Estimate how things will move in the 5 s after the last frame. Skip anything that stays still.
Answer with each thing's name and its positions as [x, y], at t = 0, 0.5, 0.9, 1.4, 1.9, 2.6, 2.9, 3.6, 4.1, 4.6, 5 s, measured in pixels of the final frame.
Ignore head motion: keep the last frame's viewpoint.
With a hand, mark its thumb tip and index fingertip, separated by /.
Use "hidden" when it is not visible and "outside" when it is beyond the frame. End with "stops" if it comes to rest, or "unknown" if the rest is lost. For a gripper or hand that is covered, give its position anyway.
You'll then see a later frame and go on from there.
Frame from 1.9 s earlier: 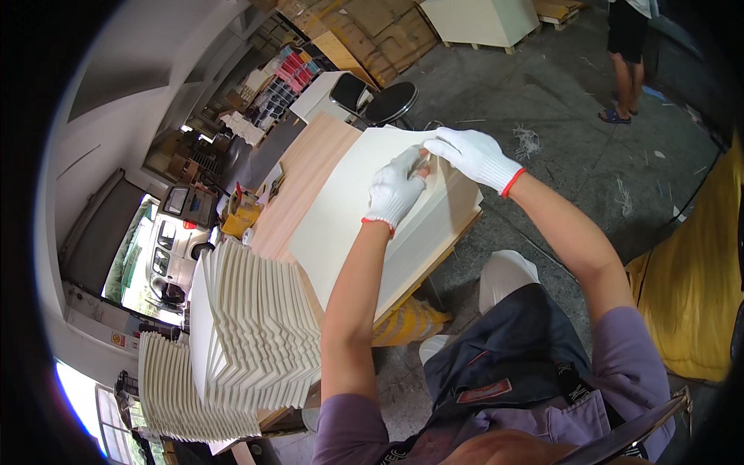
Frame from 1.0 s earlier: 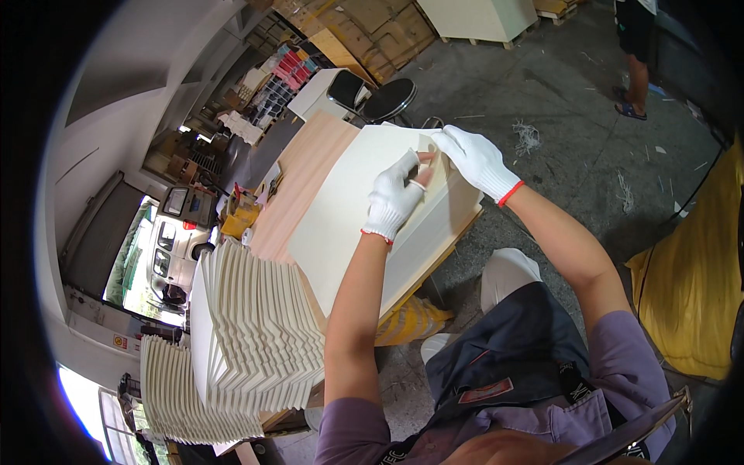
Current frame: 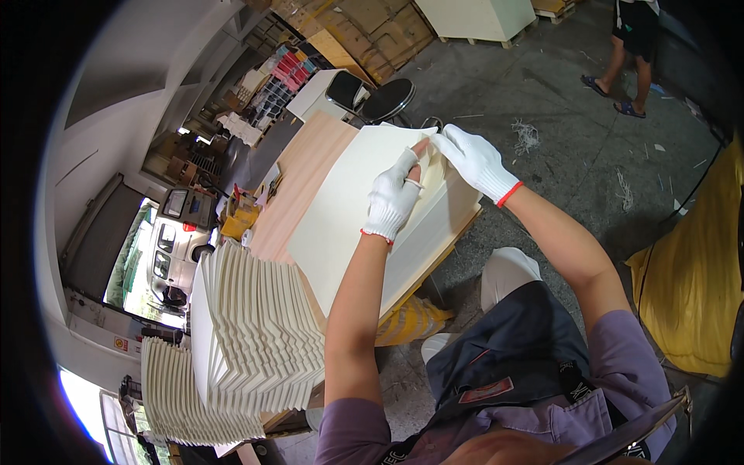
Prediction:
left hand: [420, 171]/[425, 156] [434, 181]/[431, 159] [431, 184]/[427, 164] [428, 176]/[427, 161] [428, 174]/[425, 157] [427, 172]/[426, 157] [435, 179]/[433, 163] [437, 181]/[435, 163] [430, 185]/[430, 164] [434, 178]/[430, 162] [427, 173]/[424, 155]
right hand: [437, 138]/[440, 143] [441, 140]/[445, 142] [448, 162]/[464, 157] [438, 139]/[441, 148] [440, 143]/[444, 146] [441, 144]/[444, 146] [443, 144]/[444, 145] [444, 142]/[451, 148] [450, 164]/[464, 155] [441, 140]/[443, 147] [440, 143]/[444, 146]

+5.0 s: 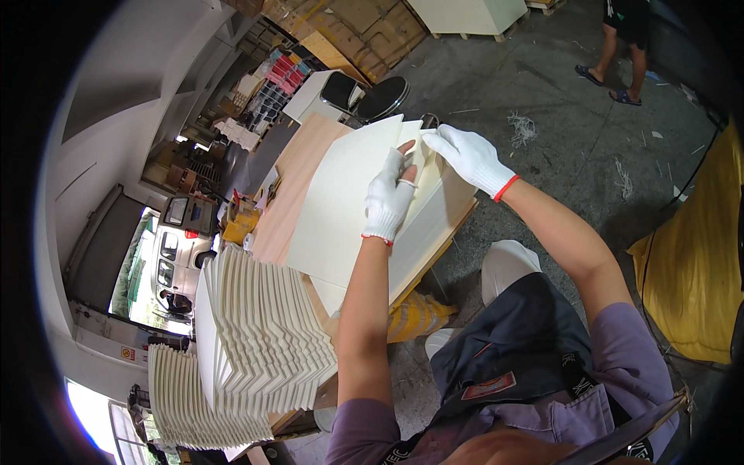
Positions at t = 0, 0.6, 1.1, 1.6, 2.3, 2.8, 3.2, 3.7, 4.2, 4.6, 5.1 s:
fanned bunch of white paper sheets: [342, 202] [343, 203] [343, 203] [344, 202] [347, 204] [365, 208] [406, 249] [168, 319] [198, 330] [202, 325] [202, 325]
left hand: [420, 169]/[416, 151] [428, 178]/[424, 159] [431, 178]/[425, 164] [426, 175]/[424, 159] [411, 184]/[402, 168] [373, 301]/[384, 282] [379, 316]/[382, 302] [188, 374]/[187, 363] [198, 351]/[201, 349] [203, 377]/[206, 369] [347, 318]/[322, 293]
right hand: [432, 138]/[436, 141] [434, 138]/[437, 142] [433, 140]/[440, 141] [433, 139]/[444, 145] [411, 160]/[406, 174] [426, 178]/[432, 185] [519, 199]/[516, 214] [446, 267]/[426, 283] [462, 268]/[443, 280] [468, 267]/[452, 272] [463, 168]/[467, 146]

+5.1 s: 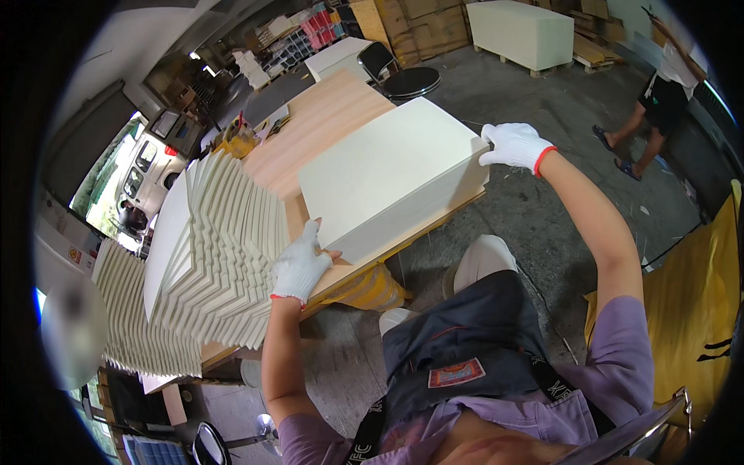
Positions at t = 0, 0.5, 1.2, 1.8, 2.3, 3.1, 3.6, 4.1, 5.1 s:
left hand: [334, 256]/[316, 224] [333, 251]/[321, 223] [376, 127]/[365, 129] [442, 151]/[437, 144] [443, 152]/[447, 139] [452, 156]/[449, 141] [446, 149]/[446, 135] [451, 153]/[448, 141] [447, 158]/[456, 135]
right hand: [487, 157]/[495, 142] [488, 152]/[497, 147] [487, 160]/[497, 154] [470, 141]/[487, 149] [464, 114]/[469, 135] [467, 117]/[471, 135] [465, 117]/[469, 137] [465, 118]/[471, 136] [472, 144]/[490, 151]

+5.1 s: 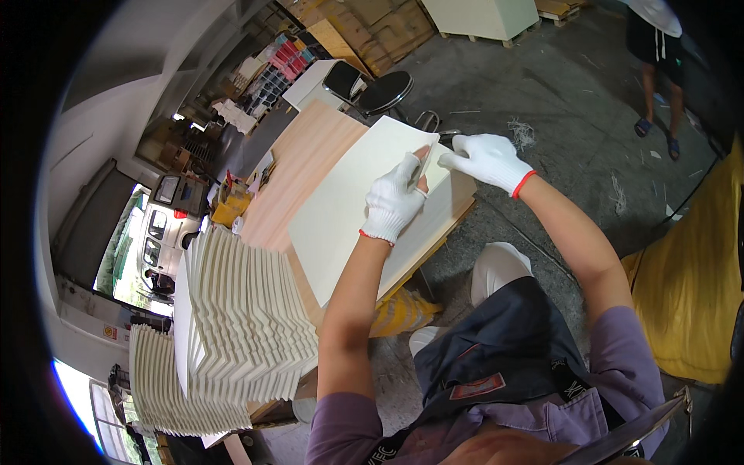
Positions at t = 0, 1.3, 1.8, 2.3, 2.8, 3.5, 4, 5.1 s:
left hand: [421, 181]/[425, 152] [429, 173]/[426, 155] [432, 176]/[428, 158] [431, 175]/[428, 164] [423, 168]/[425, 155] [430, 181]/[437, 156] [425, 166]/[422, 151] [434, 179]/[429, 162]
right hand: [446, 157]/[469, 156] [436, 139]/[443, 144] [437, 138]/[445, 145] [437, 139]/[448, 146] [436, 140]/[446, 147] [449, 136]/[456, 141] [442, 158]/[454, 151] [439, 140]/[440, 141]

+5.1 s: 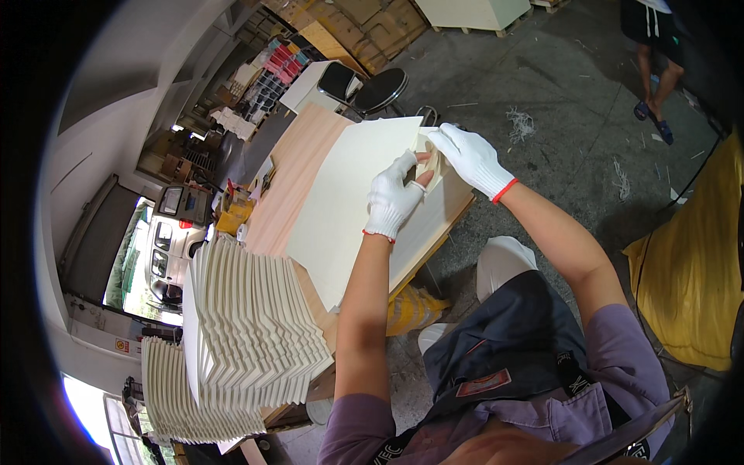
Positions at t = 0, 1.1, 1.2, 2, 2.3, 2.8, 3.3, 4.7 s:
right hand: [433, 137]/[435, 138] [437, 139]/[444, 143] [438, 140]/[447, 143] [437, 142]/[440, 144] [437, 142]/[445, 145] [442, 161]/[457, 150] [436, 138]/[436, 143] [435, 140]/[439, 141]

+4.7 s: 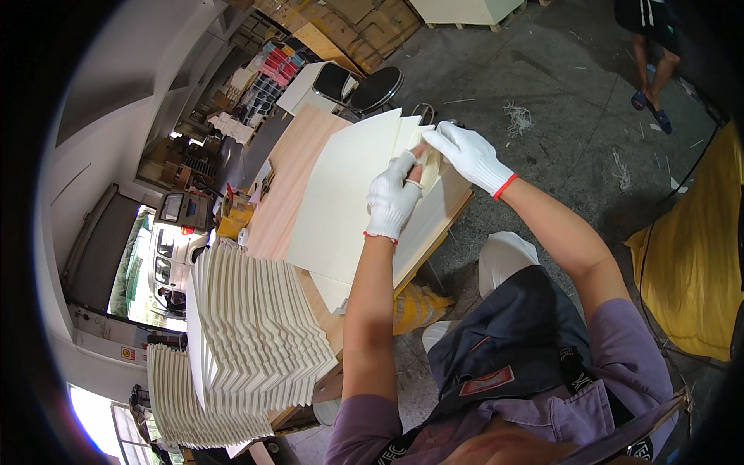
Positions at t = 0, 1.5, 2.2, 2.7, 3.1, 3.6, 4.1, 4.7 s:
fanned bunch of white paper sheets: [342, 198] [360, 195] [330, 253] [154, 319] [188, 332] stops
left hand: [421, 168]/[421, 155] [390, 283]/[395, 271] [307, 344]/[309, 320] [162, 363]/[160, 355] [187, 355]/[187, 351] [204, 404]/[204, 390] [352, 293]/[317, 265] [346, 289]/[329, 263]
right hand: [430, 137]/[435, 139] [400, 183]/[395, 180] [441, 191]/[431, 192] [384, 252]/[368, 252] [408, 241]/[393, 245] [455, 215]/[445, 223] [466, 166]/[473, 146] [465, 170]/[473, 153]

